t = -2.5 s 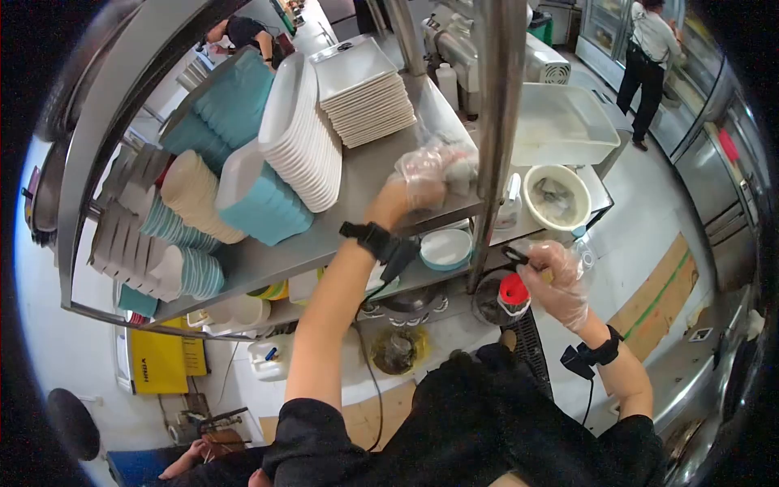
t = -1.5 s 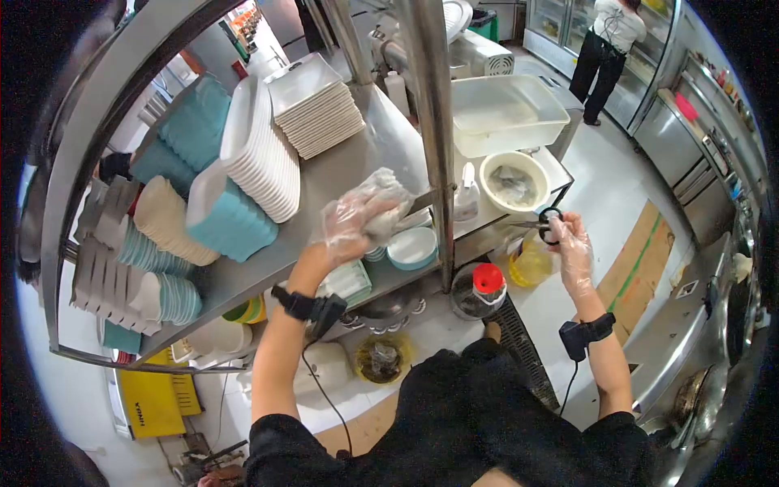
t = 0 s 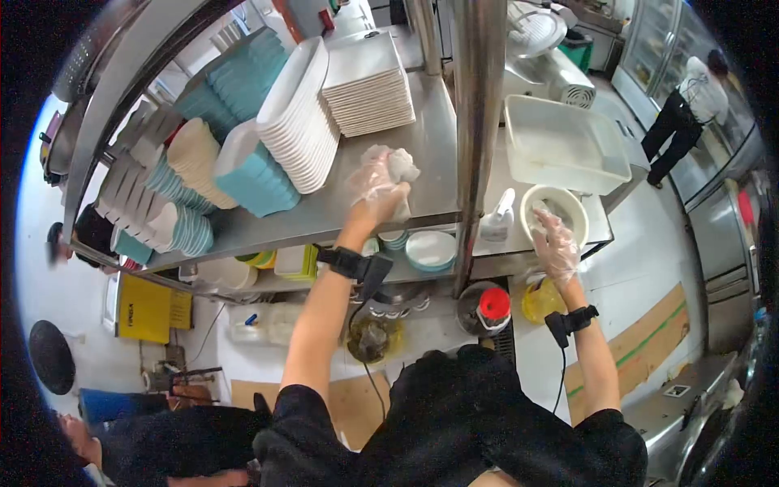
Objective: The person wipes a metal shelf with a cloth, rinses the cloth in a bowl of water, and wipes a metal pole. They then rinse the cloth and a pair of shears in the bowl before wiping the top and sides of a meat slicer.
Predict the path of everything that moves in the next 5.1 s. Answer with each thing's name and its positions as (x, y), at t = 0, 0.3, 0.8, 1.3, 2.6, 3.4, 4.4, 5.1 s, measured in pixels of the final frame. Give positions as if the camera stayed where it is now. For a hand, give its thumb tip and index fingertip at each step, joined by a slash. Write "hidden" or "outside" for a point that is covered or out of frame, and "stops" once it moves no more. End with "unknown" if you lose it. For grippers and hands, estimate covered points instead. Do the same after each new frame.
off-white wiping cloth: (394, 170) (433, 180) (354, 198) (428, 214) (434, 220) (550, 152) (459, 213) (479, 268)
black-handled scissors: (544, 209) (544, 216) (544, 227) (544, 238) stops
left hand: (403, 179)/(394, 151) (435, 202)/(438, 176) (373, 211)/(367, 193) (432, 239)/(447, 224) (444, 242)/(455, 226) (428, 215)/(421, 172) (394, 195)/(402, 182) (417, 225)/(428, 208)
right hand: (538, 231)/(538, 211) (494, 224)/(494, 207) (517, 258)/(518, 239) (483, 247)/(483, 237) (484, 282)/(490, 263) (498, 187)/(525, 146) (482, 228)/(475, 198) (466, 269)/(483, 259)

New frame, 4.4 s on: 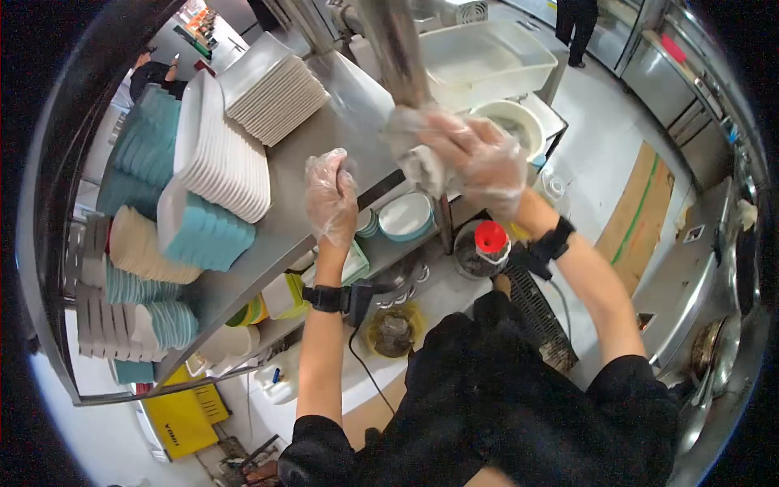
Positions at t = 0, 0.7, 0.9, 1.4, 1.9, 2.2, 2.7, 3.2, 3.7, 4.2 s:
off-white wiping cloth: (420, 152) (461, 207) (477, 211) (508, 176) (522, 182) (516, 191) (517, 179) (528, 172) (498, 164) (472, 95)
large translucent yellowish plastic tub: (484, 63) (484, 63) (484, 63) (484, 63) (484, 63) (484, 59) (556, 35) (602, 78) (612, 107) (617, 121)
left hand: (344, 174)/(345, 156) (382, 190)/(385, 166) (463, 243)/(464, 212) (513, 191)/(491, 177) (528, 182)/(507, 180) (526, 192)/(501, 189) (525, 180)/(502, 174) (513, 152)/(514, 162) (471, 153)/(483, 146) (467, 109)/(463, 107)
right hand: (450, 156)/(429, 127) (449, 215)/(460, 198) (471, 213)/(474, 204) (531, 163)/(522, 166) (516, 62)/(505, 80) (502, 71)/(493, 83) (588, 61)/(576, 66) (630, 107)/(617, 115) (638, 140)/(634, 147) (645, 155)/(639, 162)

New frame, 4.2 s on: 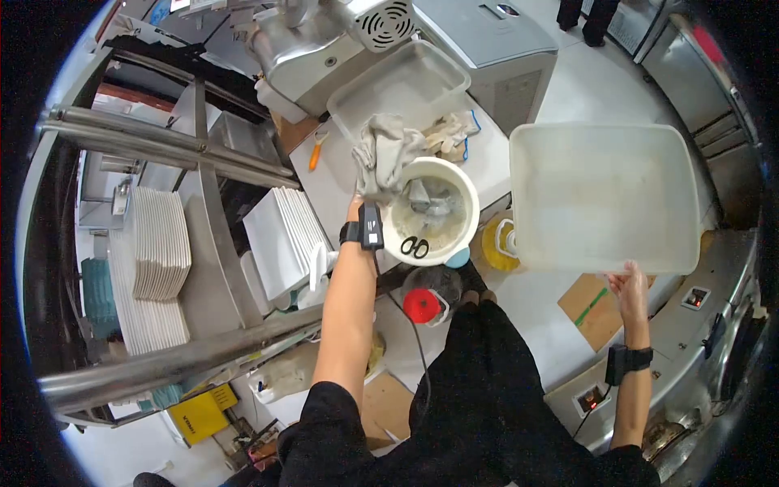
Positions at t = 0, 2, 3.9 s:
off-white wiping cloth: (386, 155) (378, 201) (406, 234)
large translucent yellowish plastic tub: (604, 197) (518, 27) (509, 21)
clear plastic tub: (397, 93) (391, 107) outside
left hand: (374, 182)/(375, 172) (338, 202)/(354, 189) (415, 249)/(370, 227)
right hand: (633, 259)/(620, 265) (532, 34)/(512, 44) (575, 19)/(572, 7)

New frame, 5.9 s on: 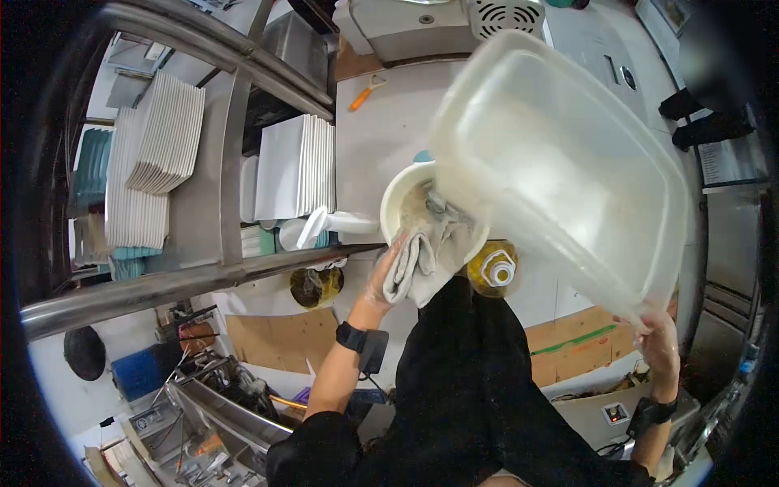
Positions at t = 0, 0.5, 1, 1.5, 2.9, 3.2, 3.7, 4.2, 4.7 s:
off-white wiping cloth: (424, 258) (420, 298) (419, 290) (412, 278) hidden (601, 119) (626, 132) (600, 103) (573, 109)
large translucent yellowish plastic tub: (560, 177) (384, 116) (386, 103) (394, 101) (448, 95) stops
clear plastic tub: (567, 167) (385, 100) (386, 91) (395, 89) (436, 87) stops
left hand: (400, 239)/(419, 230) (396, 269)/(419, 269) (394, 259)/(418, 262) (386, 250)/(406, 250) (521, 225)/(504, 210) (558, 226)/(536, 214) (596, 210)/(576, 200) (616, 153)/(588, 143) (593, 106)/(555, 111)
right hand: (649, 309)/(636, 298) (535, 177)/(523, 169) (473, 142)/(481, 140) (475, 124)/(473, 131) (619, 132)/(624, 111) (597, 130)/(593, 106) (630, 148)/(626, 126) (606, 127)/(593, 106) (596, 98)/(570, 92)

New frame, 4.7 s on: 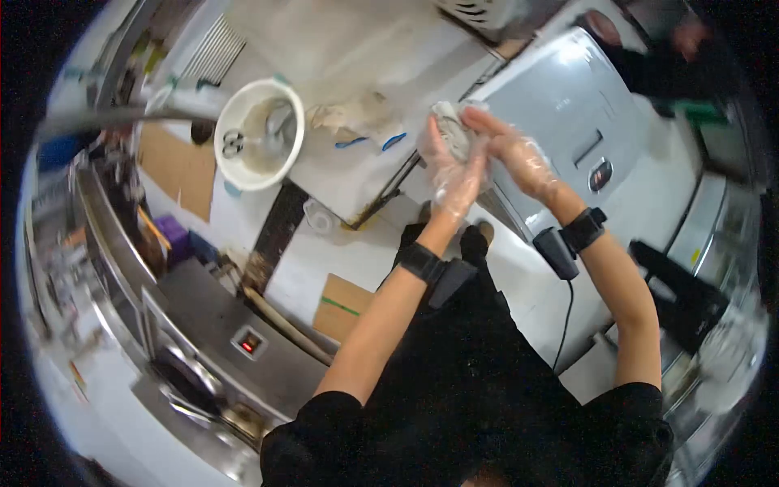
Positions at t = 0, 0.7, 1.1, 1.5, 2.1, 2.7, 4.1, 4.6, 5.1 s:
off-white wiping cloth: (450, 130) (478, 192) (458, 201) (447, 169) (418, 148) (420, 256) (384, 330) (514, 143) (541, 162)
round white basin with blue handles: (259, 134) (259, 134) (259, 134) (259, 134) (259, 134) (259, 134) (462, 152) (562, 85) (574, 89)
left hand: (484, 148)/(432, 117) (480, 191)/(456, 182) (487, 200)/(453, 184) (473, 178)/(449, 159) (442, 150)/(425, 138) (432, 249)/(422, 232) (385, 326)/(367, 302) (528, 143)/(474, 125) (518, 168)/(488, 149)
right hand: (488, 142)/(471, 112) (443, 132)/(430, 122) (439, 136)/(424, 128) (439, 134)/(416, 117) (439, 133)/(414, 118) (336, 143)/(340, 130) (546, 160)/(542, 169) (617, 111)/(615, 115) (589, 78)/(580, 50)

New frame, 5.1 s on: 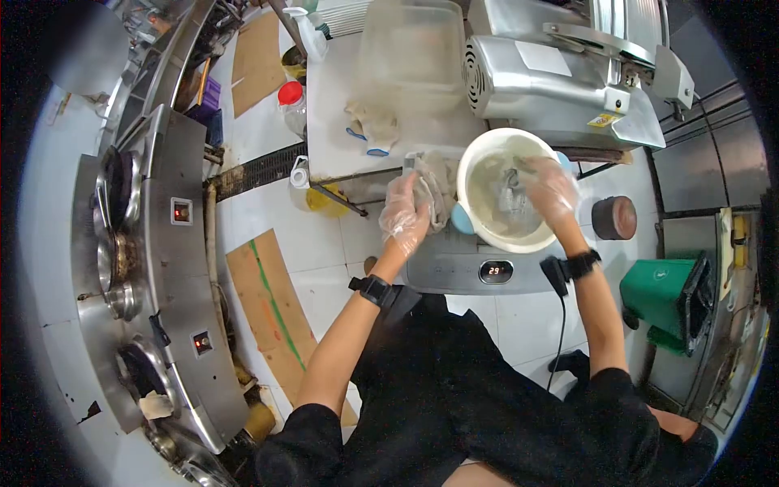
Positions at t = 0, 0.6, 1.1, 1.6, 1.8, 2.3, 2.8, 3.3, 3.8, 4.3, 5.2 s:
black-handled scissors: hidden (482, 183) (509, 177) (505, 179) (490, 168) (451, 151) (352, 131) (363, 131) stops
left hand: (424, 200)/(412, 173) (421, 215)/(415, 201) (481, 187)/(476, 166) (491, 178)/(488, 169) (472, 166)/(471, 160) (427, 155)/(423, 152) (349, 139)/(350, 147) (417, 159)/(414, 150) (519, 175)/(502, 167) (491, 158)/(517, 168) (496, 158)/(519, 180)
right hand: (523, 179)/(533, 162) (490, 190)/(493, 188) (522, 178)/(520, 167) (524, 179)/(519, 162) (534, 177)/(529, 166) (535, 186)/(532, 177) (518, 190)/(522, 166) (512, 201)/(512, 177) (520, 204)/(521, 188) (502, 198)/(514, 170) (506, 190)/(509, 178)

